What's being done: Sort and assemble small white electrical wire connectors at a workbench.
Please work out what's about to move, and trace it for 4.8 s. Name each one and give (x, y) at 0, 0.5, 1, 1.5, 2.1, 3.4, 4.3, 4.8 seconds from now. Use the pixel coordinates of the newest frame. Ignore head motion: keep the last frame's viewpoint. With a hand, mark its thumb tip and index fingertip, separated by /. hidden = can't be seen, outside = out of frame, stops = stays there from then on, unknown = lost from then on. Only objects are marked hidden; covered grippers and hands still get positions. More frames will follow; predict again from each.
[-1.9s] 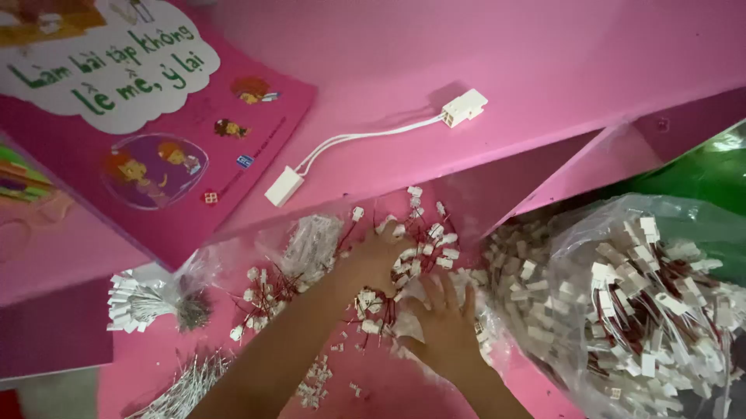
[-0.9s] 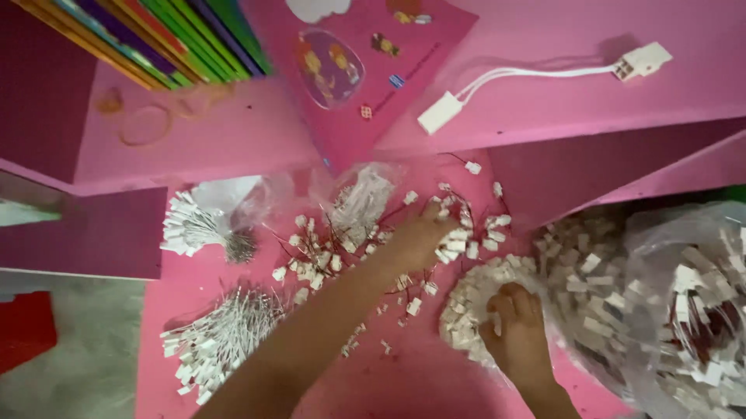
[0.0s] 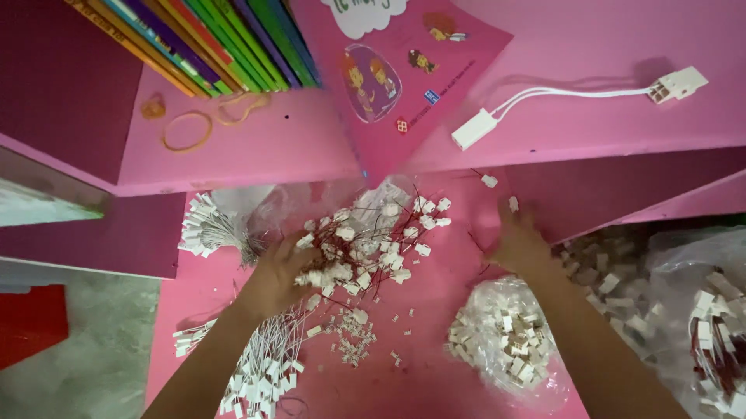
bunch of white connectors with red wires: (344, 256) (349, 254) (329, 264) stops
white connector with red wires: hidden hidden hidden hidden (410, 318) (423, 374) (398, 386) outside
small white plastic housing: hidden hidden hidden hidden hidden hidden (414, 395) (442, 390)
left hand: (308, 287)/(318, 249) (308, 291)/(323, 237) (354, 311)/(352, 296) (365, 308)/(358, 309) (380, 337)/(376, 331) (416, 350)/(426, 350) (405, 348)/(411, 349) (419, 393)/(429, 398)
right hand: (483, 259)/(505, 195) (485, 229)/(460, 193) (387, 302)/(398, 289) (393, 299)/(402, 287) (426, 321)/(424, 301) (438, 365)/(447, 373) (402, 407)/(424, 403) (444, 369)/(445, 383)

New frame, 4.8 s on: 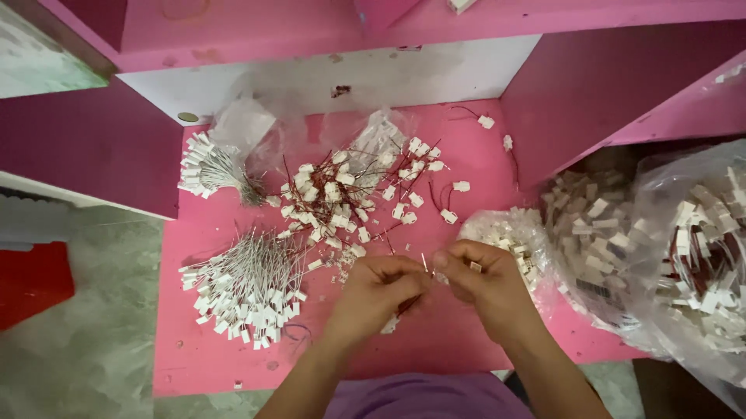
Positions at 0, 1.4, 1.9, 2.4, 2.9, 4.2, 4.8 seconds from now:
white connector with red wires: (390, 322) (375, 331) (370, 330) (363, 333) (359, 341) (407, 322) hidden
small white plastic housing: (441, 277) (439, 274) (442, 285) (426, 291) (417, 302) (436, 287) (429, 275)
left hand: (421, 279)/(429, 283) (407, 298)/(412, 308) (406, 300)/(408, 308) (407, 298)/(400, 312) (407, 308)/(408, 318) (425, 263)/(424, 256) (412, 275)/(417, 262)
right hand: (443, 258)/(444, 273) (450, 267)/(434, 255) (450, 274)/(438, 278) (435, 282)/(425, 295) (423, 291)/(419, 297) (439, 272)/(433, 281) (440, 262)/(433, 266)

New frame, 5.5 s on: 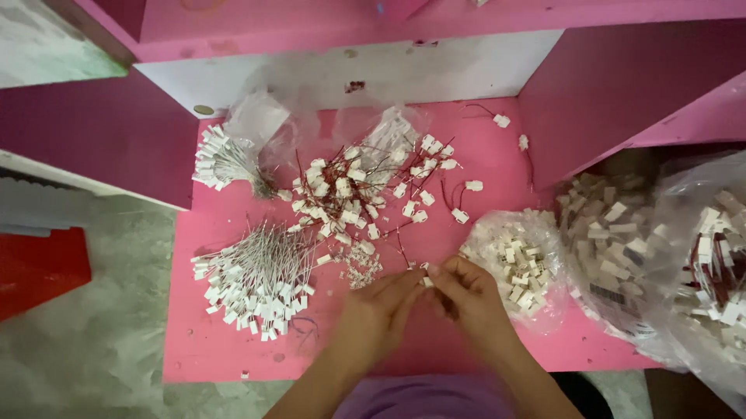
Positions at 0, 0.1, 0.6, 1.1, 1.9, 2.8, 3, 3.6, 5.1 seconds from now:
white connector with red wires: hidden hidden (408, 329) (370, 379) (454, 387) (420, 358) (422, 336) (415, 345) (396, 310)
small white plastic housing: (427, 282) (423, 283) (429, 283) (380, 314) (416, 325) (437, 292) (435, 289) (433, 281) (432, 279)
white connector with white wires: hidden hidden hidden (353, 280) (385, 277) (418, 285) (412, 281) (419, 291) (414, 293)
left hand: (415, 292)/(418, 272) (412, 293)/(417, 271) (316, 278)/(307, 279) (344, 274)/(350, 281) (364, 241)/(372, 236) (410, 299)/(421, 298) (411, 293)/(416, 297) (403, 305)/(411, 314) (417, 305)/(411, 310)
right hand: (435, 268)/(436, 285) (432, 268)/(429, 283) (432, 267)/(426, 273) (370, 297)/(368, 307) (400, 307)/(398, 319) (431, 268)/(417, 273) (429, 267)/(419, 271) (438, 255)/(425, 273) (436, 256)/(426, 272)

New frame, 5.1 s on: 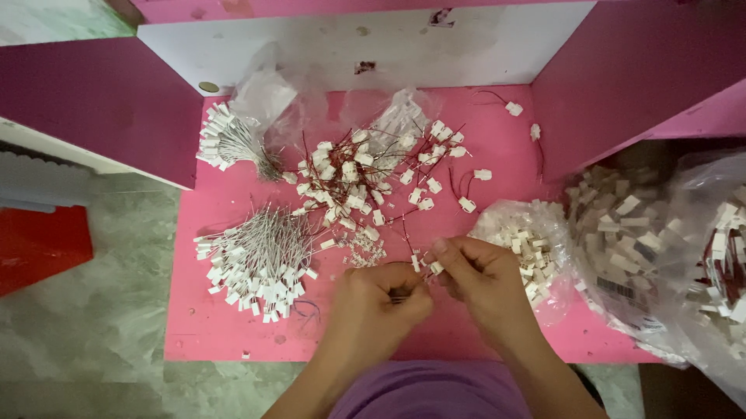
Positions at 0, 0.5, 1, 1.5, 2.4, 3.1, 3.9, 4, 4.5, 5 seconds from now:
white connector with red wires: (399, 298) (399, 316) (415, 304) hidden hidden (414, 313) (450, 345) (455, 342) (445, 358) (452, 352)
small white plastic housing: (436, 268) (433, 275) (422, 276) (424, 276) (427, 275) (438, 261) (431, 268) (431, 270) (426, 284) (427, 277)
white connector with white wires: (417, 282) (420, 283) hidden hidden hidden hidden hidden hidden (417, 287) (384, 336)
left hand: (421, 294)/(414, 299) (409, 293)/(408, 308) (414, 286)/(417, 299) (413, 285)/(407, 287) (420, 276)/(412, 273) (413, 272)/(415, 273) (417, 280)/(417, 268) (422, 282)/(422, 267) (401, 282)/(399, 276) (418, 286)/(416, 275)
right hand: (441, 245)/(430, 261) (438, 250)/(428, 268) (422, 259)/(417, 273) (422, 262)/(416, 263) (428, 254)/(420, 275) (436, 263)/(421, 267) (438, 255)/(437, 275) (436, 254)/(437, 277) (425, 271)/(429, 293) (431, 262)/(433, 283)

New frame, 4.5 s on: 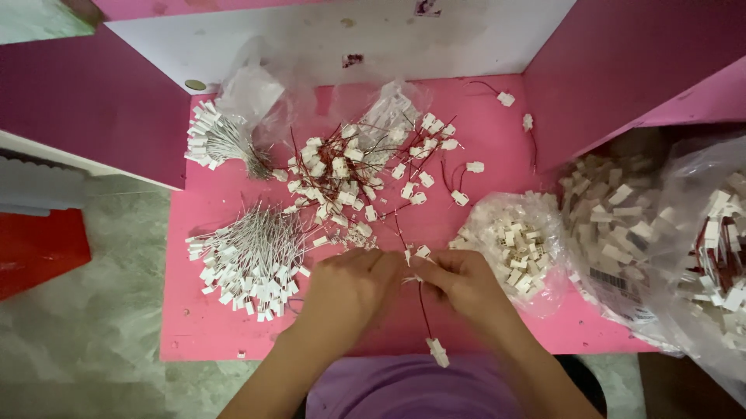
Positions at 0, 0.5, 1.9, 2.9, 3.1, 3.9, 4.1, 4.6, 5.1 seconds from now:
white connector with red wires: (437, 350) (441, 345) (420, 293) hidden hidden hidden hidden (380, 340) (412, 320)
small white plastic housing: (417, 277) (416, 270) (445, 263) (403, 271) (405, 272) (402, 272) (402, 272) (404, 281) (439, 284)
white connector with white wires: (408, 280) (374, 330) (405, 281) hidden hidden hidden hidden hidden (400, 293)
left hand: (392, 276)/(389, 270) (407, 279)/(404, 268) (342, 251)/(341, 246) (396, 277)/(401, 261) (400, 280)/(405, 260) (396, 278)/(397, 261) (394, 281)/(395, 264) (405, 286)/(403, 274) (328, 241)/(323, 230)
right hand: (417, 264)/(421, 285) (422, 255)/(424, 275) (439, 264)/(437, 268) (418, 262)/(416, 265) (423, 259)/(417, 259) (422, 257)/(419, 261) (420, 258)/(419, 259) (416, 268)/(414, 271) (443, 277)/(449, 273)

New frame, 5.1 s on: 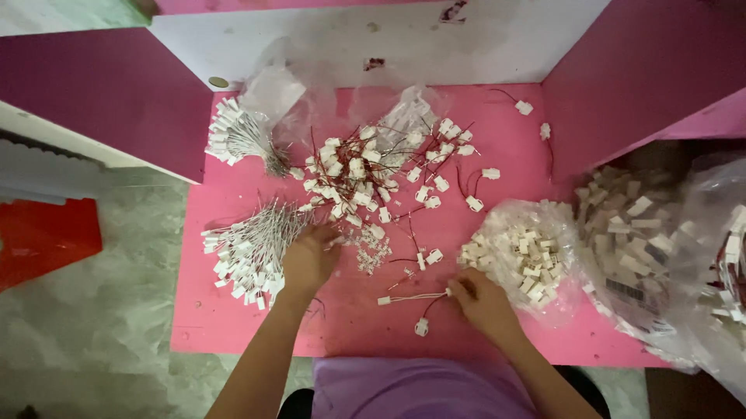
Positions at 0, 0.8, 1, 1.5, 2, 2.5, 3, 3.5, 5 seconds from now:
white connector with red wires: (421, 260) (419, 257) (427, 266) (435, 274) (407, 311) (406, 334) (393, 329) (385, 337) (381, 336)
left hand: (339, 243)/(335, 232) (425, 254)/(410, 256) (423, 262)/(423, 268) (426, 257)/(430, 266) (418, 250)/(429, 254) (441, 279)/(445, 291) (434, 281)/(447, 290) (423, 287)/(432, 302) (431, 294)/(432, 308)
right hand: (452, 284)/(458, 280) (459, 280)/(453, 279) (448, 280)/(440, 271) (444, 270)/(430, 273) (439, 285)/(426, 278) (455, 252)/(448, 258) (450, 259)/(439, 263) (464, 261)/(443, 241) (466, 258)/(457, 261)

